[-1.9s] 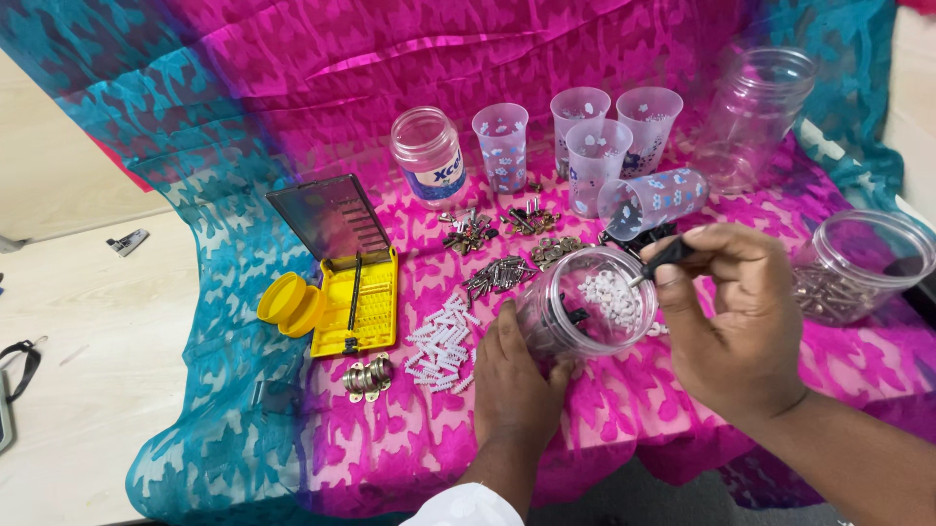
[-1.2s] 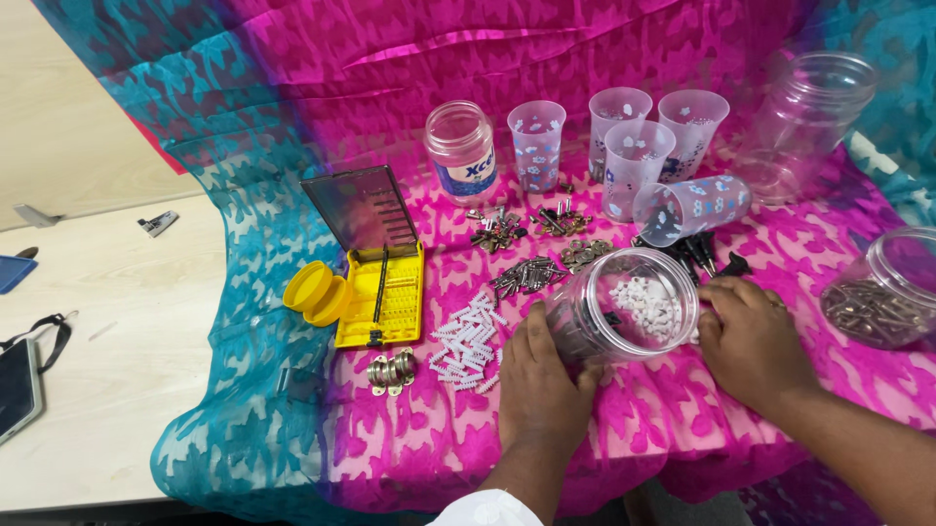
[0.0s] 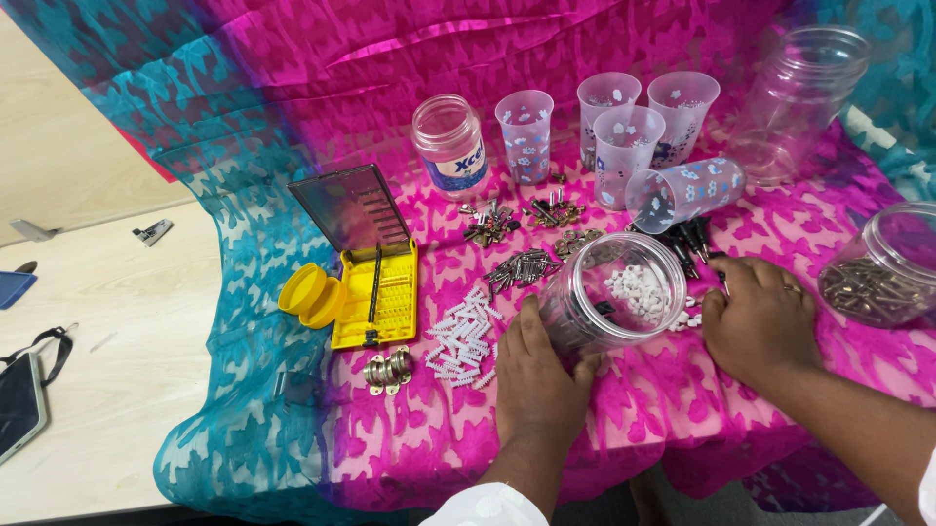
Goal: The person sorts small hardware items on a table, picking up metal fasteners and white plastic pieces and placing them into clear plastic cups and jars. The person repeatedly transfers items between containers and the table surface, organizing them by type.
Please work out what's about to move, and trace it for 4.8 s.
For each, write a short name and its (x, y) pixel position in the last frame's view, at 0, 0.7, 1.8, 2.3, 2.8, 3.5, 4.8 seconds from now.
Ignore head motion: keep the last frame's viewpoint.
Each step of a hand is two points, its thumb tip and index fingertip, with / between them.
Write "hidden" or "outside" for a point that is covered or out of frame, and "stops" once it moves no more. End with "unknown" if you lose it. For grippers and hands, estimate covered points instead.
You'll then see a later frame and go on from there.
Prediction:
clear wide-mouth plastic jar: (610, 295) (609, 297) (606, 297) (607, 296) (602, 296) (605, 294) (593, 285)
translucent cup with blue print: (686, 193) (686, 193) (686, 193) (686, 193) (686, 193) (689, 187) (773, 175)
black plastic connector plug: (722, 281) (742, 279) hidden hidden hidden hidden hidden
right hand: (714, 295)/(720, 260) (734, 289)/(745, 262) (727, 282)/(704, 223) (727, 265)/(731, 247) (675, 275)/(660, 239) (735, 215)/(685, 172) (687, 281)/(668, 239)

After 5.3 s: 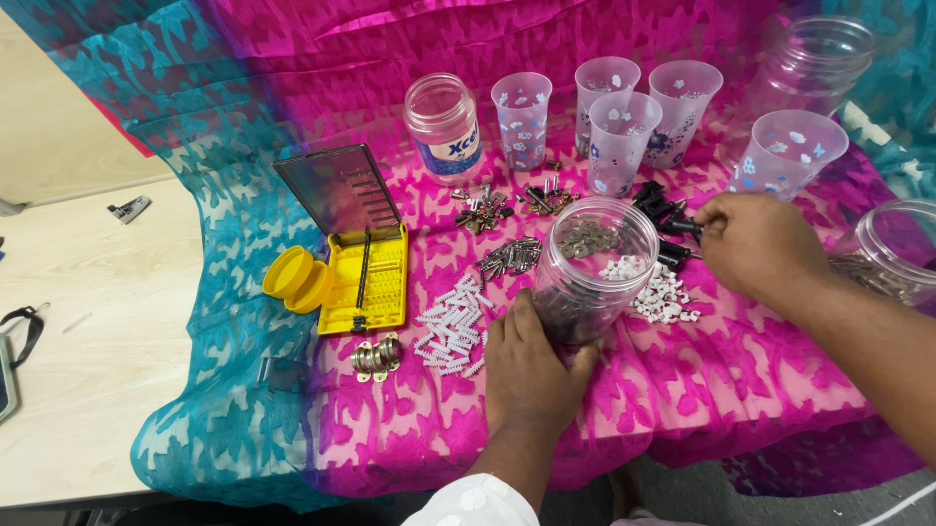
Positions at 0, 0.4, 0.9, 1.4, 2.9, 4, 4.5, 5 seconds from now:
clear wide-mouth plastic jar: (592, 270) (588, 272) (587, 271) (581, 271) (584, 263) (618, 274) (618, 274) (589, 270)
black plastic connector plug: (683, 228) (617, 232) hidden hidden hidden hidden hidden hidden
black plastic connector plug: hidden hidden (666, 261) (666, 261) (666, 261) (687, 256) hidden hidden
left hand: (594, 349)/(518, 289) (594, 349)/(517, 292) (593, 349)/(515, 291) (594, 350)/(515, 290) (591, 345)/(516, 285) (589, 360)/(544, 294) (566, 332)/(562, 290) (586, 256)/(605, 220)
right hand: (706, 233)/(698, 217) (652, 217)/(642, 200) (667, 283)/(654, 247) (682, 258)/(675, 236) (694, 251)/(695, 218) (680, 272)/(677, 252) (685, 217)/(683, 172) (570, 286)/(580, 244)

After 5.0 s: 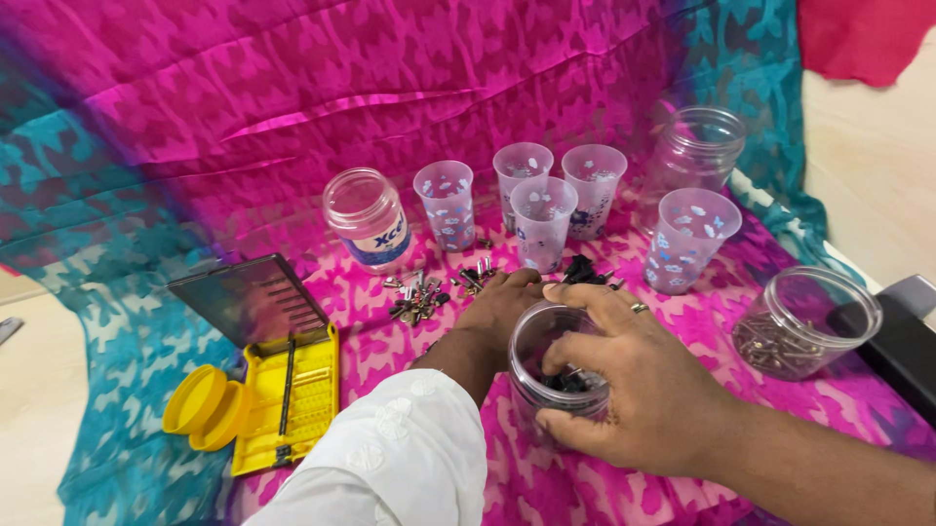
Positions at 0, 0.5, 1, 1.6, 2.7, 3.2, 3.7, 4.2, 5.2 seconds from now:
clear wide-mouth plastic jar: (559, 373) (569, 378) (585, 394) (589, 401) (587, 381) stops
left hand: (551, 349)/(563, 307) (567, 275)/(561, 261) (610, 379)/(568, 300) (597, 357)/(568, 320) (517, 313)/(516, 311) (528, 302)/(529, 301) (558, 296)/(560, 281) (554, 282)/(553, 277) (578, 318)/(567, 308)
right hand: (550, 424)/(552, 370) (555, 429)/(557, 364) (601, 301)/(598, 273) (592, 333)/(577, 302) (589, 318)/(581, 294) (584, 284)/(580, 271) (612, 283)/(594, 257) (630, 318)/(619, 279) (639, 312)/(611, 300)

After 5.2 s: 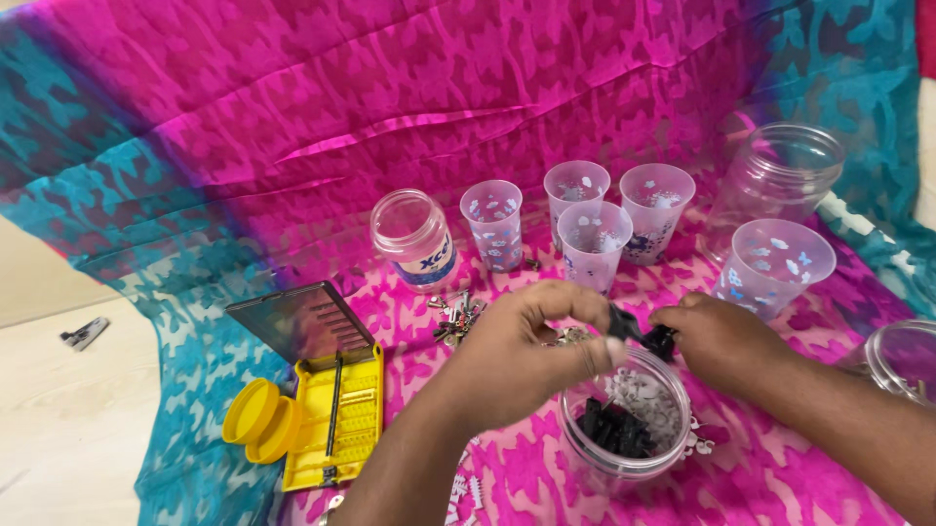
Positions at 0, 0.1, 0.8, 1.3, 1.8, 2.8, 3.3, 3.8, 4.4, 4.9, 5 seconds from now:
clear wide-mouth plastic jar: (622, 419) (622, 419) (622, 419) (622, 419) (622, 419) (633, 415) (693, 337) (850, 240) (832, 280) stops
translucent cup with blue print: (771, 267) (771, 267) (771, 267) (771, 267) (771, 267) (717, 288) (680, 330) (680, 330) (662, 331) (586, 493) (570, 525)
black plastic connector plug: (624, 324) (618, 379) hidden hidden hidden hidden hidden hidden hidden hidden hidden
black plastic connector plug: hidden hidden hidden (672, 327) (653, 285) hidden hidden hidden hidden hidden hidden
left hand: (614, 359)/(603, 345) (615, 408)/(609, 379) (591, 326)/(584, 309) (660, 340)/(659, 307) (636, 280)/(626, 296) (689, 491)/(581, 355) (769, 412)/(636, 257) (751, 450)/(716, 398) outside/(636, 498) (620, 519)/(528, 429) (620, 519)/(559, 432)
right hand: (683, 342)/(652, 325) (676, 337)/(653, 324) (654, 362)/(643, 320) (734, 357)/(729, 336) (714, 397)/(707, 351) (734, 303)/(733, 281) (765, 286)/(733, 199) (826, 233)/(907, 134) (670, 329)/(670, 276) (608, 484)/(613, 453) (599, 520)/(573, 475)

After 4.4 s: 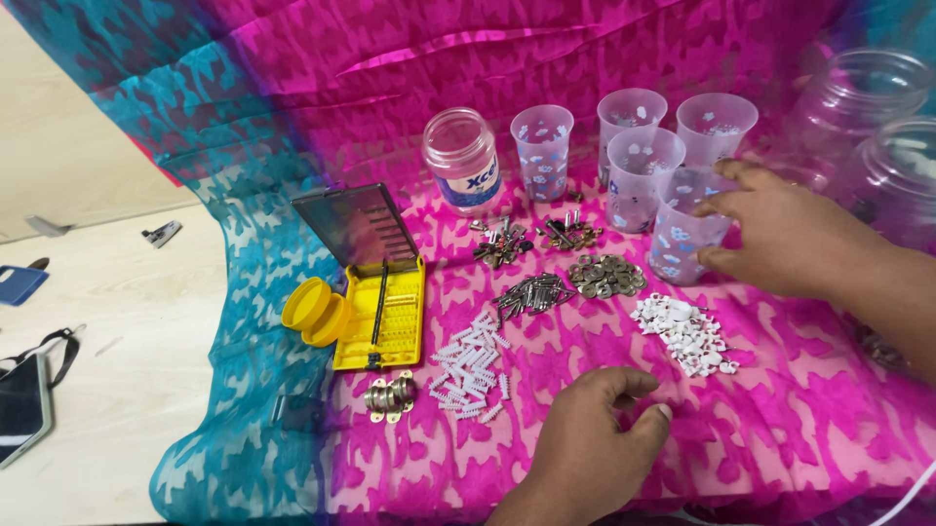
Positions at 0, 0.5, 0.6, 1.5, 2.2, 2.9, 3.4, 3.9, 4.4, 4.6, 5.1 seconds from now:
translucent cup with blue print: (687, 225) (599, 322) (583, 346) (628, 342) (633, 341) (661, 350) stops
white plastic cable clip: hidden hidden hidden (680, 275) (657, 327) (638, 373) stops
left hand: (661, 411)/(647, 384) (629, 391)/(554, 312) (630, 390)/(582, 319) (632, 404)/(568, 334) (628, 407)/(575, 335) (627, 322)/(634, 312) (633, 323)/(633, 308) (626, 276)/(623, 272) (675, 322)/(686, 305) (677, 291)/(678, 273) (651, 294)/(650, 287)
right hand: (701, 250)/(708, 202) (622, 364)/(630, 341) (611, 394)/(591, 358) (695, 288)/(697, 271) (685, 271)/(679, 258) (654, 313)/(652, 292) (667, 290)/(662, 273) (682, 281)/(679, 280) (682, 271)/(686, 274) (692, 262)/(696, 263) (692, 300)/(675, 293)

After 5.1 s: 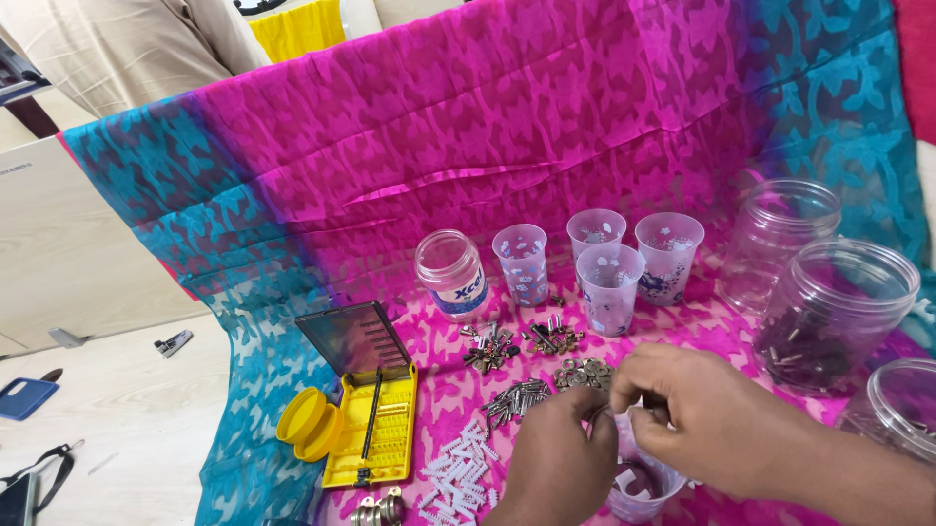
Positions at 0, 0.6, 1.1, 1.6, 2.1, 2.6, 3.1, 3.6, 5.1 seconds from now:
left hand: (607, 416)/(608, 406) (607, 407)/(603, 405) (610, 435)/(614, 413) (594, 417)/(594, 402) (590, 398)/(585, 391) (589, 450)/(589, 425) (581, 404)/(582, 393) (614, 441)/(619, 416) (603, 440)/(609, 425)
right hand: (646, 422)/(630, 415) (673, 427)/(656, 382) (631, 430)/(634, 414) (636, 420)/(636, 403) (632, 429)/(637, 407) (641, 402)/(642, 390) (616, 428)/(599, 420) (685, 485)/(664, 404) (644, 424)/(653, 412)

